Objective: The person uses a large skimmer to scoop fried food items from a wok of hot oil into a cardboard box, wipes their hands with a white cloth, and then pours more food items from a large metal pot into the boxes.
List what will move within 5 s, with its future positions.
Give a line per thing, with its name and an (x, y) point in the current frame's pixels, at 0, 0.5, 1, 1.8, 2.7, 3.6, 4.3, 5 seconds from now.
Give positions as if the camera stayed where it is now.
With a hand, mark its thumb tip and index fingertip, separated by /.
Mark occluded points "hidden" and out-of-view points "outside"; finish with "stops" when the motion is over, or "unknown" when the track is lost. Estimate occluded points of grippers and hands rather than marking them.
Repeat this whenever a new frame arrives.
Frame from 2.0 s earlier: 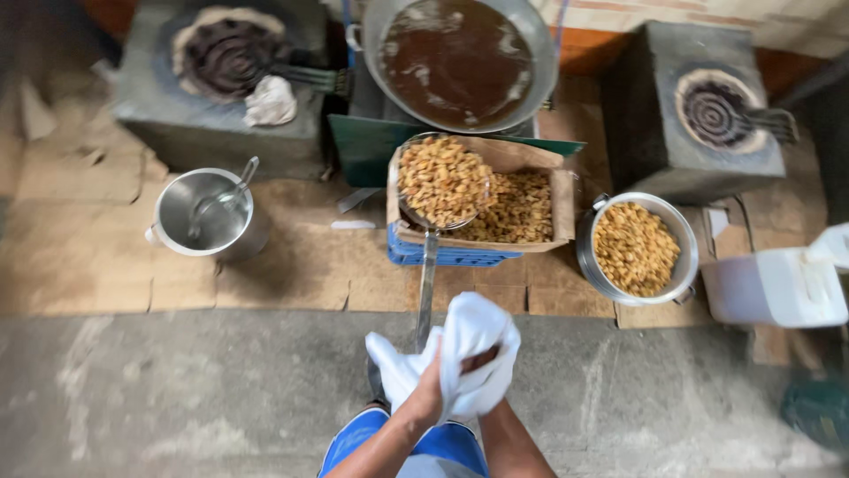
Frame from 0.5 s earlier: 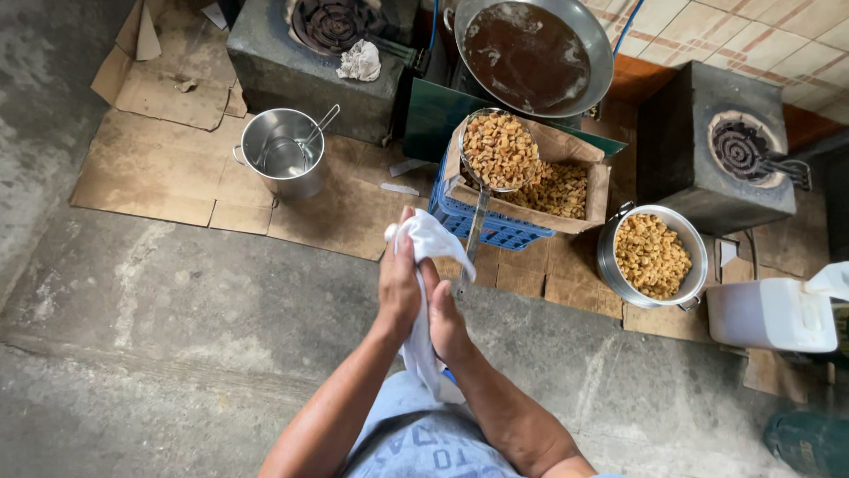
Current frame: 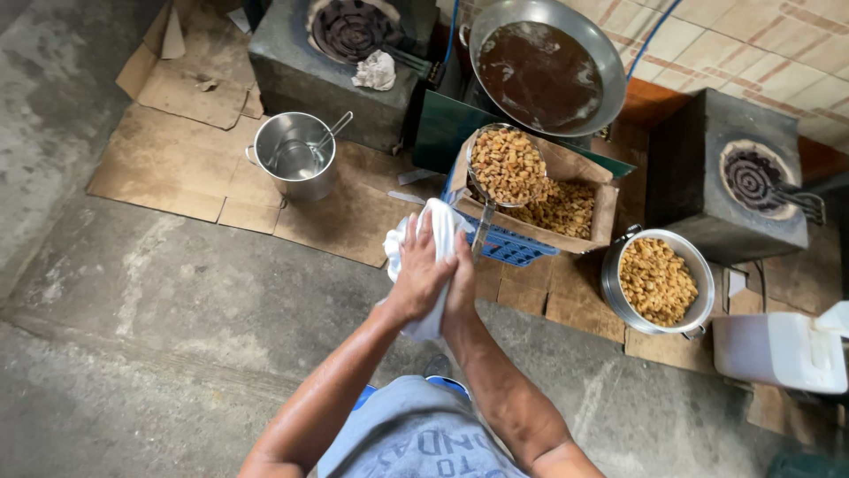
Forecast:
white cloth: (427, 263) (451, 300) (422, 292) (364, 278) (340, 288) (286, 257) (307, 219) (259, 180)
left hand: (451, 260)/(445, 223) (482, 292)/(479, 281) (455, 262)/(409, 210) (413, 262)/(388, 233) (367, 241)/(328, 218) (339, 240)/(267, 236) (313, 182)/(309, 177) (281, 154)/(275, 142)
right hand: (463, 243)/(437, 225) (489, 294)/(492, 253) (442, 254)/(401, 235) (398, 229)/(367, 228) (384, 240)/(335, 221) (313, 229)/(288, 215) (288, 207)/(274, 201) (219, 167)/(211, 173)

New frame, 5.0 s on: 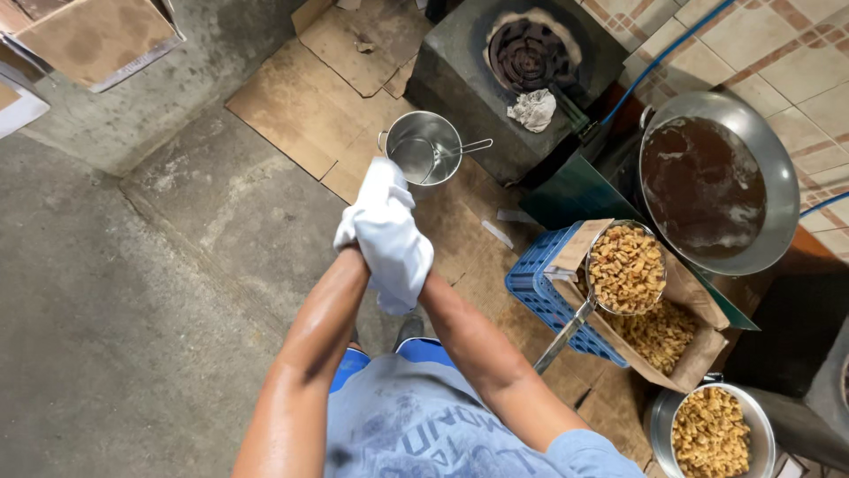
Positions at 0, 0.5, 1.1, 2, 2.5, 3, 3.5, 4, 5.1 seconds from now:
white cloth: (387, 232) (348, 180) (283, 73) (336, 60) outside outside outside outside hidden
left hand: (417, 206)/(417, 190) (364, 182)/(362, 160) (190, 24)/(203, 17) outside outside outside outside outside outside
right hand: (363, 221)/(351, 218) (312, 141)/(311, 142) (326, 70)/(319, 72) (314, 32)/(306, 34) outside outside outside outside outside

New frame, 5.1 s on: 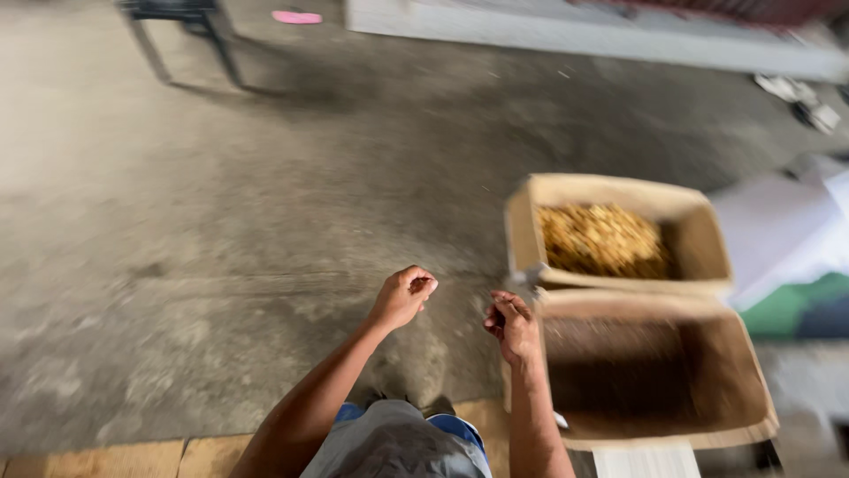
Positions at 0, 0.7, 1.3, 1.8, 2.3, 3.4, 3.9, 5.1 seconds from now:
left hand: (435, 281)/(433, 284) outside outside outside outside outside outside outside
right hand: (500, 297)/(494, 293) (58, 331)/(55, 328) outside outside outside outside outside outside

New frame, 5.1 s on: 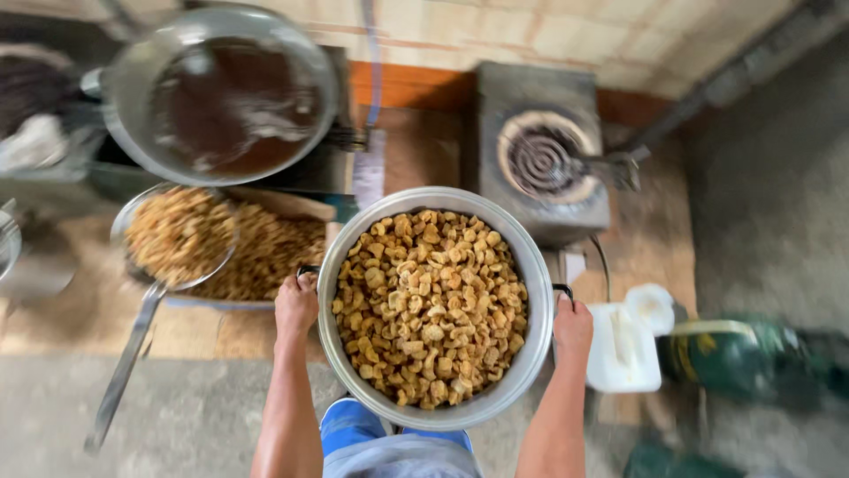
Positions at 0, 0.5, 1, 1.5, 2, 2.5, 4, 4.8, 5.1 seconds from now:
perforated metal steamer pot with black handles: (435, 307) (211, 408) outside outside outside outside outside outside outside
left hand: (302, 274)/(299, 282) outside outside outside outside outside outside outside outside
right hand: (566, 295)/(563, 308) (317, 274)/(336, 285) outside/(20, 427) outside outside outside outside outside outside

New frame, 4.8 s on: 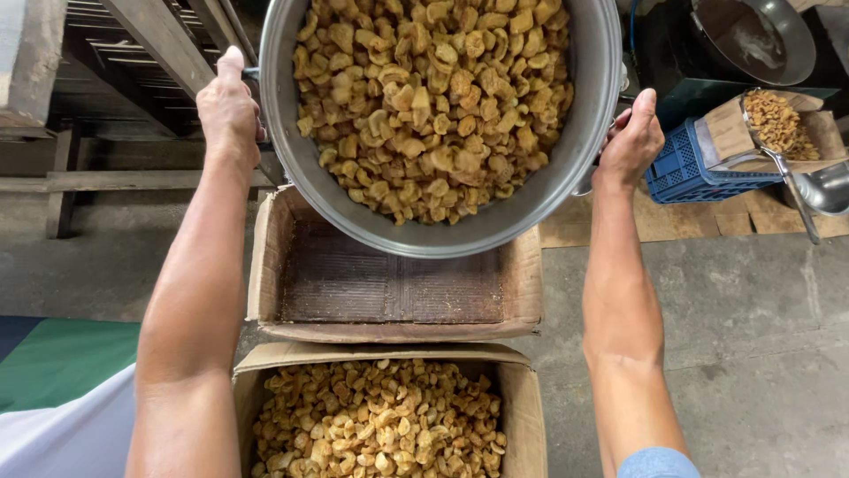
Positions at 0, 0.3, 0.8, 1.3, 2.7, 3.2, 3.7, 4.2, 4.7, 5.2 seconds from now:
perforated metal steamer pot with black handles: (439, 93) (419, 83) (408, 75) (404, 59) (348, 92) (464, 124) (382, 102) (414, 109) (438, 125) (445, 124)
left hand: (225, 49)/(235, 95) (217, 64)/(221, 90) (203, 65)/(213, 88) (188, 68)/(205, 94) (105, 120)/(132, 146) (240, 144)/(256, 164) (165, 132)/(166, 137) (183, 164)/(199, 160) (244, 146)/(235, 173) (262, 144)/(254, 170)
right hand: (658, 92)/(626, 123) (635, 75)/(608, 108) (626, 82)/(599, 113) (635, 102)/(602, 128) (608, 165)/(580, 178) (688, 217)/(655, 220) (598, 185)/(579, 194) (621, 194)/(605, 209) (613, 219)/(599, 231) (617, 208)/(618, 218)

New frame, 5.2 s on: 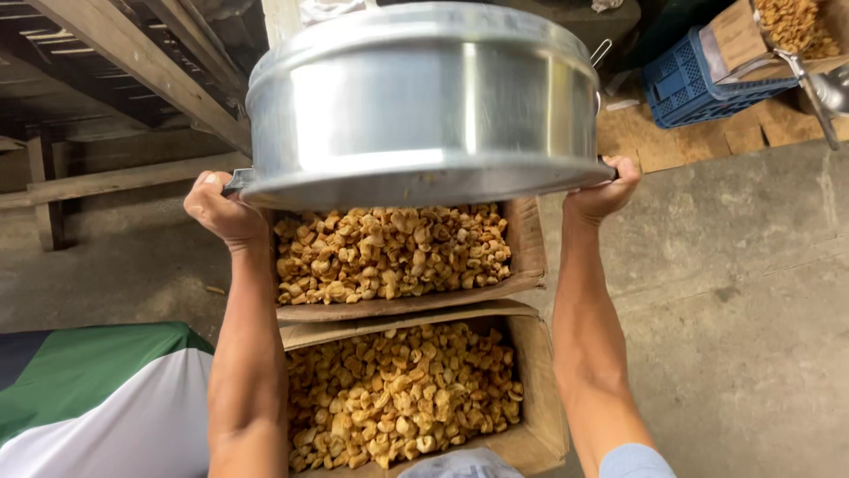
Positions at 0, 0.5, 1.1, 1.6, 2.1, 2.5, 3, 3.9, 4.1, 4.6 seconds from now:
perforated metal steamer pot with black handles: (422, 106) (432, 95) (457, 177) (624, 348) (773, 428) (846, 383) outside outside outside outside
left hand: (229, 169)/(228, 195) (207, 156)/(211, 177) (214, 130)/(231, 157) (520, 241)/(504, 255) (714, 294)/(687, 295) (792, 253)/(759, 252) outside/(846, 177) outside outside outside
right hand: (612, 162)/(613, 172) (648, 163)/(634, 165) (693, 171)/(679, 180) (794, 400)/(779, 406) outside outside outside outside outside outside

